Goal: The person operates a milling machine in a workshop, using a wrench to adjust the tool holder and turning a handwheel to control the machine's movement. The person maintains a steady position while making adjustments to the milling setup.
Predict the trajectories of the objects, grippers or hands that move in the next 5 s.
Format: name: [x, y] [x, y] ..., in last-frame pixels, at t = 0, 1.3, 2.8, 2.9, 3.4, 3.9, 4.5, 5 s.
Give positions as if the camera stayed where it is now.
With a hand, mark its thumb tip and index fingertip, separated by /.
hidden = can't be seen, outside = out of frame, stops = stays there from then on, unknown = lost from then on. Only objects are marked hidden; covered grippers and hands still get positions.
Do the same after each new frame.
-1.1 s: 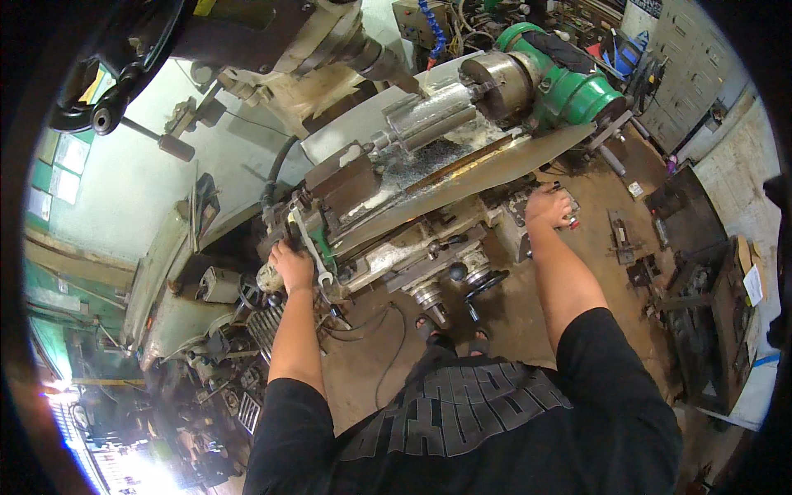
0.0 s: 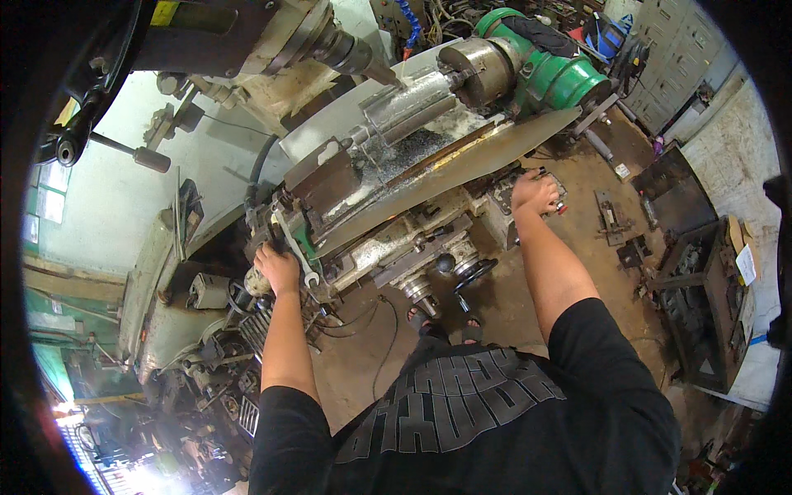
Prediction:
right hand: [537, 171]/[546, 182] [553, 311]/[557, 311] [485, 361]/[488, 368] [484, 373]/[486, 377] [475, 394]/[476, 391] [471, 414]/[470, 414] [482, 396]/[487, 395] [500, 380]/[500, 375]

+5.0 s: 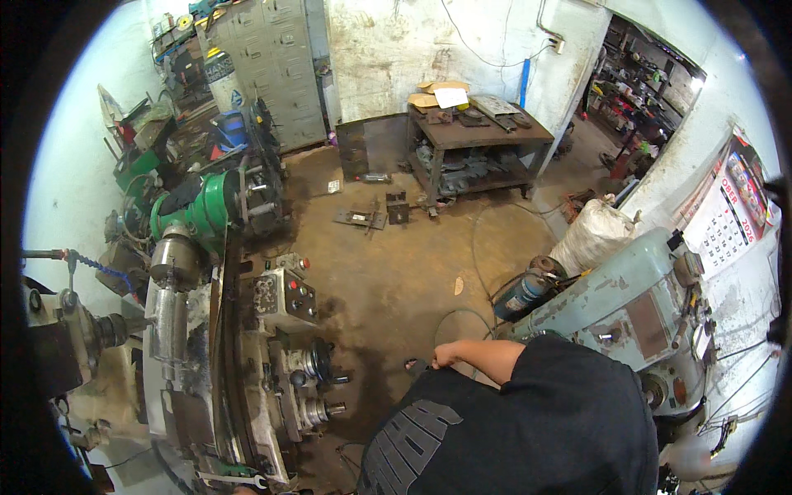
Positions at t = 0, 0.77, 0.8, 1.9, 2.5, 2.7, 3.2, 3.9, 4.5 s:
right hand: [438, 371]/[435, 370] [444, 359]/[452, 357] [441, 358]/[448, 355] [477, 364]/[368, 318] [493, 356]/[391, 324] [494, 358]/[384, 337] [484, 398]/[339, 403] outside [263, 265]/[230, 267]

